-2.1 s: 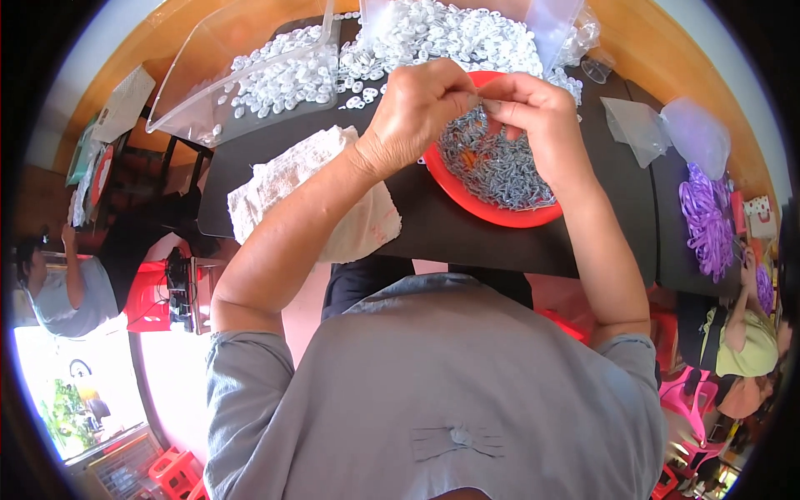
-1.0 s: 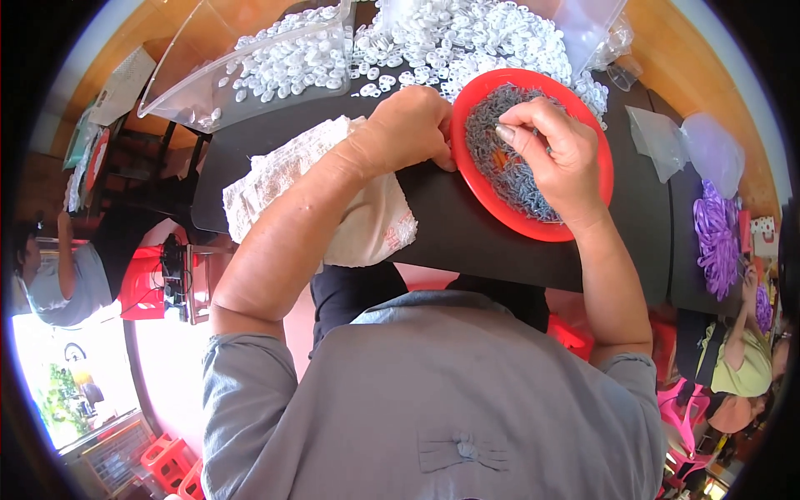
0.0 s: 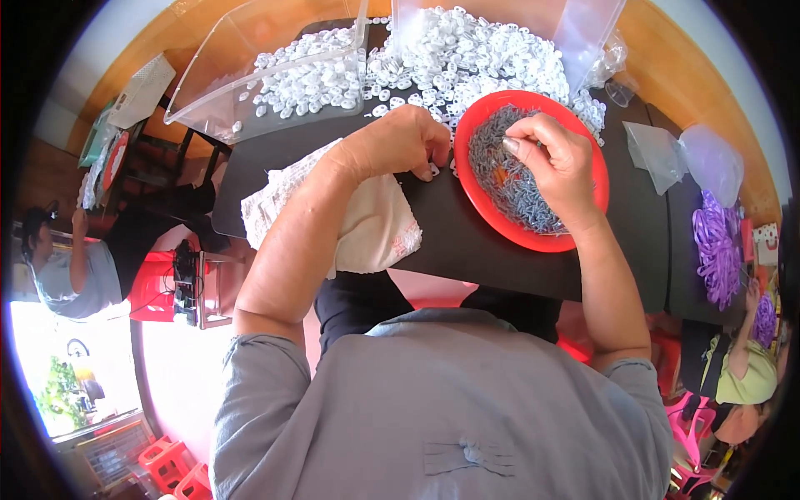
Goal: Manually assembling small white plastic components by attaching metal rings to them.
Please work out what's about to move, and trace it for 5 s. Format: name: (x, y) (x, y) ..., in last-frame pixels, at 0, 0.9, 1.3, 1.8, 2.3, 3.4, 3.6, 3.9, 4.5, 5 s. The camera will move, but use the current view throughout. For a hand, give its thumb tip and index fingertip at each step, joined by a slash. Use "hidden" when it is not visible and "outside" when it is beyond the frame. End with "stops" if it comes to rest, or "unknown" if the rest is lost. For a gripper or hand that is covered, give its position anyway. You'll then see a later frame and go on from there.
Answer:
small grey pin with metal ring: hidden hidden hidden hidden (520, 118) (505, 122) (502, 120) (506, 126) stops
left hand: (425, 176)/(438, 164) (437, 173)/(435, 164) (386, 145)/(388, 134) (426, 102)/(424, 96) (513, 117)/(510, 117) (496, 118)/(500, 123) (492, 115)/(497, 123) (496, 120)/(500, 128) (501, 124)/(500, 124) (501, 127)/(500, 126)
right hand: (515, 141)/(515, 136) (496, 173)/(500, 169) (480, 191)/(485, 189) (488, 157)/(490, 154) (529, 120)/(526, 118) (515, 126)/(513, 124) (520, 125)/(518, 124) stops

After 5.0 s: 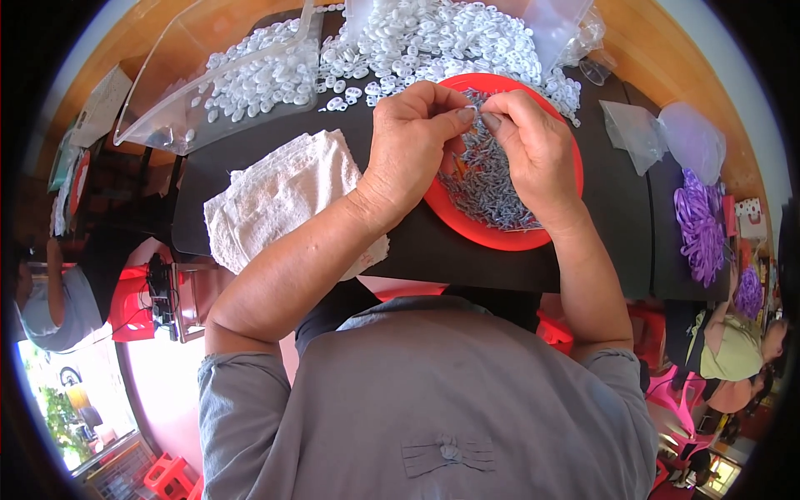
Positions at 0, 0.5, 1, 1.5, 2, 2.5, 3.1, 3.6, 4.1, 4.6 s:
white oval plastic component: hidden hidden hidden hidden hidden hidden (483, 124) (418, 138) (492, 107) (499, 102)
small grey pin with metal ring: (478, 112) (472, 113) (480, 112) (472, 119) hidden hidden hidden hidden (464, 96) (478, 103)
left hand: (470, 113)/(469, 112) (468, 115)/(466, 115) (472, 114)/(471, 118) (468, 116)/(467, 122) (481, 130)/(476, 135) (483, 131)/(478, 137) (430, 76)/(438, 84) (424, 79)/(429, 86) (451, 96)/(455, 103) (468, 103)/(468, 111)
right hand: (493, 116)/(493, 110) (492, 117)/(486, 111) (495, 113)/(495, 109) (487, 121)/(484, 118) (455, 73)/(458, 72) (412, 69)/(409, 67) (492, 123)/(498, 118) (421, 143)/(415, 130) (495, 110)/(482, 103) (508, 104)/(497, 99)

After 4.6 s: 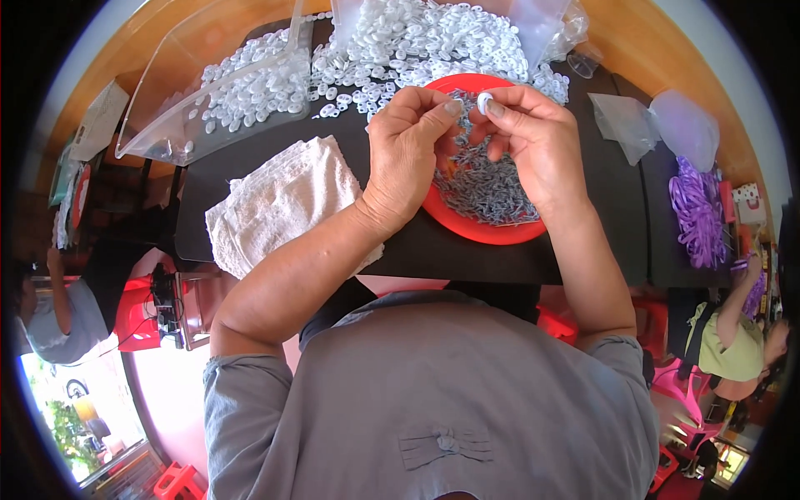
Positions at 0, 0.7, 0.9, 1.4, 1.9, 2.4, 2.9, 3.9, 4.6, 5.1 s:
white oval plastic component: (484, 101) (478, 104) (485, 102) (479, 105) (480, 129) (480, 133) (477, 141) hidden hidden hidden
left hand: (453, 105)/(454, 112) (455, 108)/(453, 113) (454, 109)/(452, 113) (468, 113)/(464, 111) (487, 143)/(485, 118) (488, 149)/(480, 125) (494, 153)/(478, 134) (370, 109)/(364, 98) (378, 107)/(375, 105) (481, 106)/(481, 106)
right hand: (492, 103)/(481, 98) (488, 108)/(481, 102) (491, 107)/(485, 101) (491, 108)/(482, 107) (497, 117)/(484, 129) (493, 121)/(480, 136) (490, 128)/(483, 149) (492, 158)/(487, 146) (493, 132)/(483, 125) (498, 108)/(494, 95)

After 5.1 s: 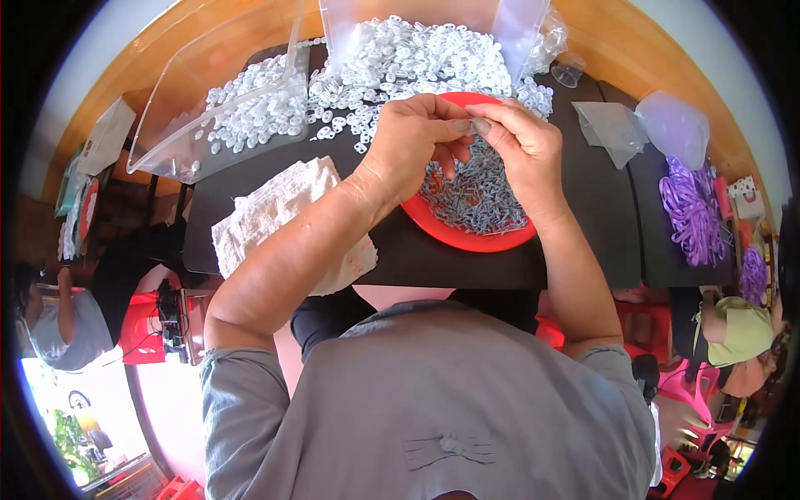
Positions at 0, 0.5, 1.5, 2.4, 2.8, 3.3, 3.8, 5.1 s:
small grey pin with metal ring: (472, 122) (467, 130) (448, 114) (461, 125) (467, 127) (470, 131) (466, 142) (462, 143)
left hand: (463, 122)/(464, 121) (463, 134)/(459, 117) (437, 111)/(444, 120) (454, 120)/(454, 132) (461, 125)/(460, 133) (463, 130)/(462, 138) (460, 140)/(458, 147) (456, 137)/(456, 140)
right hand: (480, 122)/(475, 111) (471, 132)/(467, 131) (480, 129)/(467, 118) (482, 129)/(465, 118) (484, 134)/(470, 116) (485, 137)/(474, 121) (479, 143)/(468, 129) (479, 144)/(459, 131)

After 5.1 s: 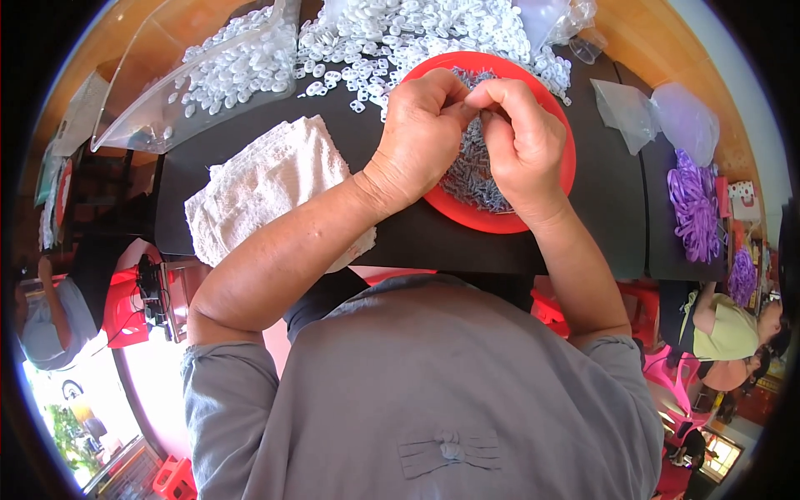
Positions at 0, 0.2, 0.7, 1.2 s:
right hand: (499, 113)/(481, 96) (493, 95)/(487, 79) (492, 107)/(487, 93) (491, 101)/(485, 90)

